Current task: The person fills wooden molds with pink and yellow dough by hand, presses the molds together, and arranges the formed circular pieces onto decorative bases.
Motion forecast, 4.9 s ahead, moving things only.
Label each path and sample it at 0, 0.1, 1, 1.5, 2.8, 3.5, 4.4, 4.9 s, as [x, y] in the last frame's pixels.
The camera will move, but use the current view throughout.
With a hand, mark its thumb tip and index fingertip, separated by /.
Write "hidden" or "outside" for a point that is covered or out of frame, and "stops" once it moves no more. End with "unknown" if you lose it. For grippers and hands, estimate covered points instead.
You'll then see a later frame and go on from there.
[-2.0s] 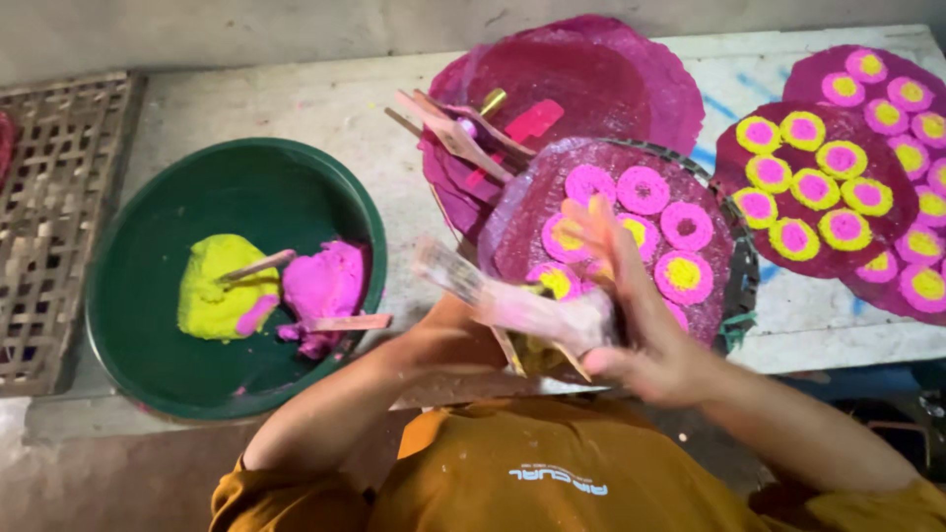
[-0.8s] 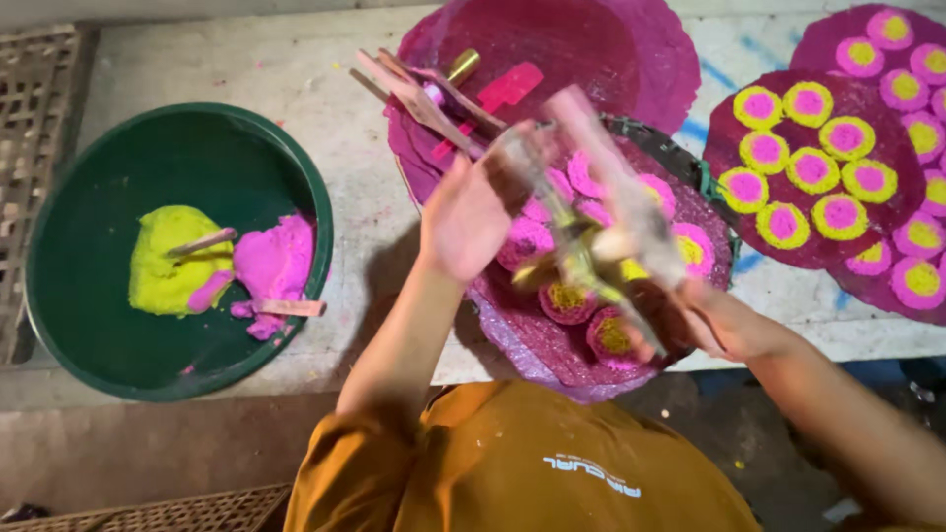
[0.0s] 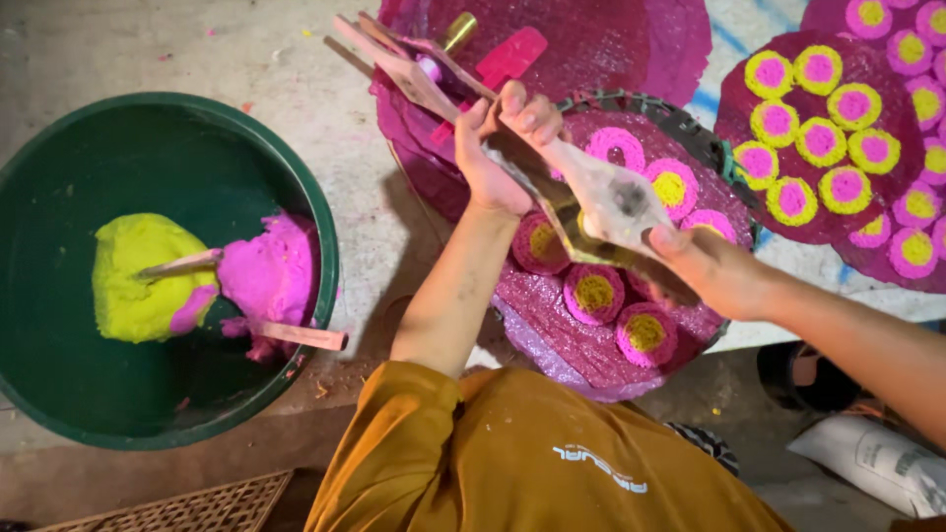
wooden dough press with brass nozzle and yellow residue: [606, 210] [603, 198] [606, 163] [668, 142] [421, 205] [419, 241] stops
maroon mesh sheet with nine pink, yellow-centered rounds: [613, 259] [613, 259] [613, 259] [613, 259] [613, 259] [653, 264] [667, 288] [703, 302]
left hand: [477, 96]/[504, 110] [473, 86]/[502, 100] [495, 39]/[515, 50] [572, 12]/[588, 29] [454, 115]/[412, 92] [542, 271]/[525, 257] [528, 248]/[518, 243] [570, 255]/[560, 240]
right hand: [657, 230]/[658, 292] [655, 226]/[650, 276] [656, 183]/[650, 223] [718, 173]/[713, 211] [829, 271]/[841, 252] [798, 234]/[813, 235] [824, 259]/[828, 258] [845, 285]/[848, 282]

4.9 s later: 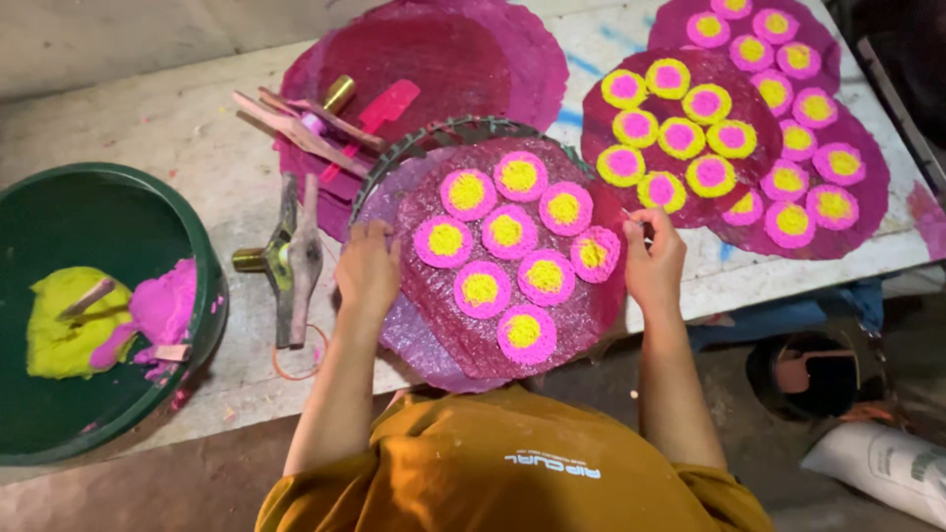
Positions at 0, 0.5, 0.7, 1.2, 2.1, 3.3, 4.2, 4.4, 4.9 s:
wooden dough press with brass nozzle and yellow residue: [293, 259] [293, 259] [293, 259] [293, 259] [293, 259] [361, 187] [364, 218] [369, 224] [370, 214]
maroon mesh sheet with nine pink, yellow-centered rounds: [510, 259] [618, 214] [709, 207] [691, 200] [619, 202] stops
round dark plastic basket tray: [480, 248] [480, 248] [480, 248] [480, 237] [427, 268] [418, 259] stops
round purple printed plastic sheet: [414, 318] [414, 318] [414, 318] [469, 254] [419, 268] [409, 258] stops
thin orange ring: [299, 352] [299, 352] [299, 352] [299, 352] hidden [311, 328] [340, 253] stops
left hand: [397, 241]/[386, 230] [501, 165]/[499, 158] [608, 140]/[600, 141] [399, 192]/[374, 165] [327, 339]/[317, 325] [264, 373]/[262, 367] [220, 170]/[244, 185] [238, 180]/[257, 198] [240, 161]/[260, 183]
right hand: [628, 221]/[633, 218] [753, 179]/[758, 178] [847, 177]/[853, 184] [648, 250]/[656, 233] [463, 207]/[473, 166] [320, 288]/[330, 258] [377, 208]/[420, 248] [379, 218]/[425, 259] [376, 211]/[403, 226]

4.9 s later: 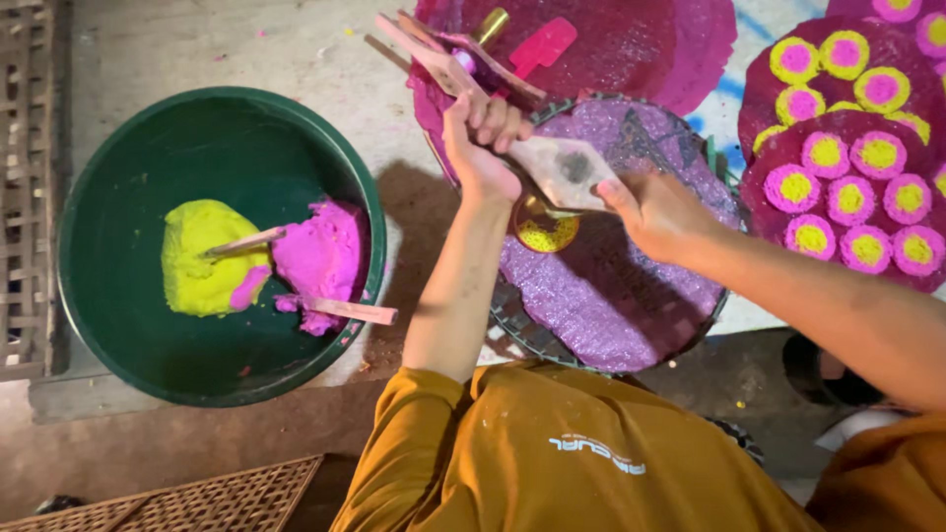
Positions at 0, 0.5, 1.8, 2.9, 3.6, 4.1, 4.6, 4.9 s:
wooden dough press with brass nozzle and yellow residue: [565, 177] [669, 181] [488, 510] [109, 318] [113, 324] [48, 333] [205, 310] [238, 329]
thin orange ring: [545, 223] [547, 223] [573, 150] stops
wooden stick with yellow dough on its tip: [244, 242] [244, 242] [244, 242] [198, 279] [199, 261] [216, 312] [206, 284] [188, 373]
left hand: [463, 100]/[474, 127] [560, 213]/[526, 148] [433, 523]/[451, 479] [74, 327]/[17, 320] [77, 325]/[11, 322] [27, 347]/outside [157, 361]/[75, 323] [211, 366]/[141, 333]
right hand: [604, 183]/[607, 199] [745, 197]/[712, 250] outside/[507, 510] [217, 282]/[215, 268] [219, 274]/[223, 262] [217, 318]/[230, 309] [210, 299]/[228, 285] [213, 390]/[197, 379]

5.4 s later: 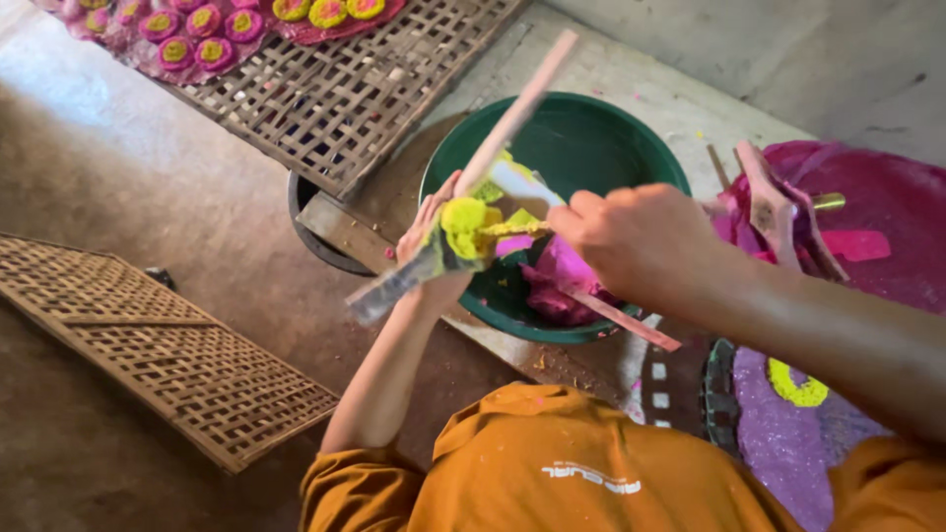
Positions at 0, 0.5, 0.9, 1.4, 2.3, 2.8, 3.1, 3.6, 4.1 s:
wooden dough press with brass nozzle and yellow residue: [466, 229] [457, 205] [522, 220] [511, 208] [477, 165] [450, 136] [382, 127] [542, 215] [730, 390]
wooden stick with yellow dough on its tip: [529, 228] [596, 204] [576, 230] [557, 201] [565, 238] [549, 237] [540, 203] [546, 207] [553, 211]
left hand: [491, 238]/[482, 198] [491, 202]/[475, 154] [539, 227]/[536, 169] [529, 219]/[516, 156] [496, 161]/[487, 134] [464, 158]/[425, 114] [427, 157]/[410, 135] [539, 285]/[561, 252] [707, 429]/[722, 393]
right hand: [574, 240]/[569, 229] [661, 236]/[645, 225] [553, 243]/[559, 226] [618, 224]/[612, 211] [586, 259]/[567, 219] [564, 256]/[552, 229] [551, 218]/[543, 213] [562, 217]/[543, 207] [820, 487]/[819, 461]

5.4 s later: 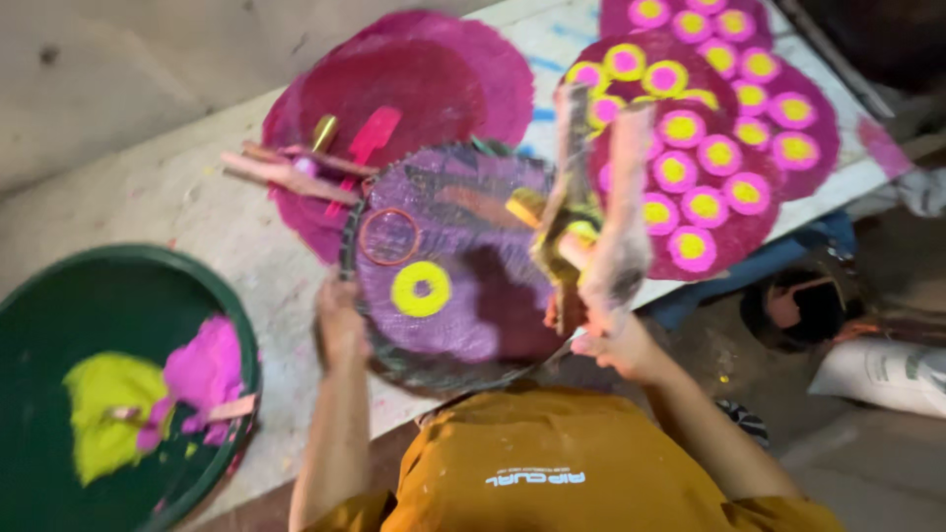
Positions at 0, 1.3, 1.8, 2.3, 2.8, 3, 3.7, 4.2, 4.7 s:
wooden dough press with brass nozzle and yellow residue: [594, 248] [441, 278] [424, 283] [400, 281] [514, 231] [543, 232] [535, 231] [389, 221] [406, 211]
thin orange ring: [389, 236] [389, 236] [389, 236] [389, 236] [415, 295] [421, 299] [398, 242] [391, 256] [391, 256]
left hand: [357, 287]/[348, 266] [294, 255]/[309, 240] [294, 256]/[309, 252] [259, 246]/[284, 246] [421, 311]/[379, 244] [433, 330]/[391, 258] [407, 239]/[367, 189] [233, 205]/[274, 203] [270, 193]/[303, 201]
right hand: [575, 347]/[557, 304] [507, 259]/[518, 313] [467, 275]/[514, 319] [444, 281]/[481, 313] [566, 236]/[550, 282] [599, 248]/[552, 272] [589, 246]/[550, 281] [436, 207]/[482, 249] [430, 205]/[464, 219]

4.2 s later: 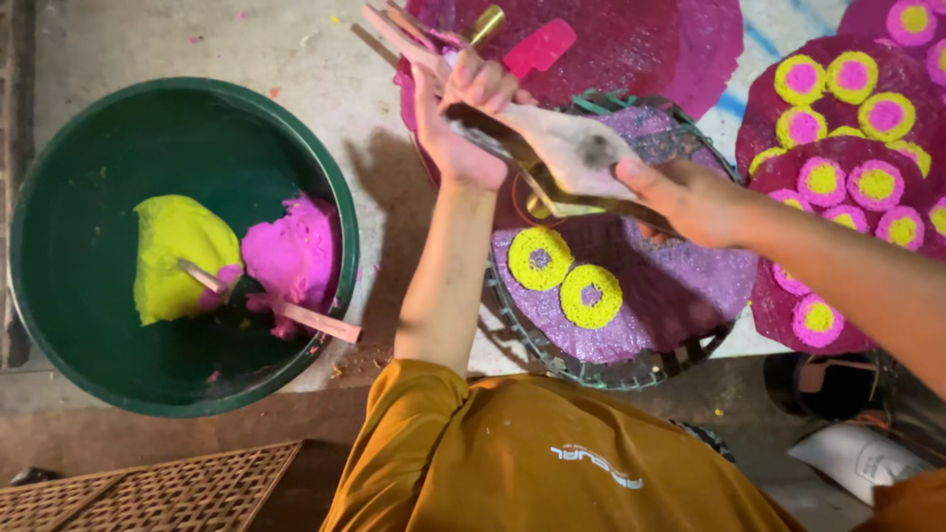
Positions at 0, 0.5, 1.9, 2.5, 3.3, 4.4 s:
wooden dough press with brass nozzle and yellow residue: [576, 163] [592, 155] [877, 263] outside outside [12, 361]
thin orange ring: [542, 198] [542, 198] [609, 150] [592, 155] stops
wooden stick with yellow dough on its tip: [203, 276] [203, 276] [203, 276] [203, 276] [203, 276] [137, 230]
left hand: [413, 68]/[461, 87] [447, 66]/[479, 93] [632, 181]/[587, 87] outside/[711, 479] outside [44, 340]/outside
right hand: [632, 167]/[644, 230] [628, 162]/[639, 187] [907, 339]/[809, 288] outside/[812, 496] [195, 292]/[158, 319] [145, 254]/[125, 230]

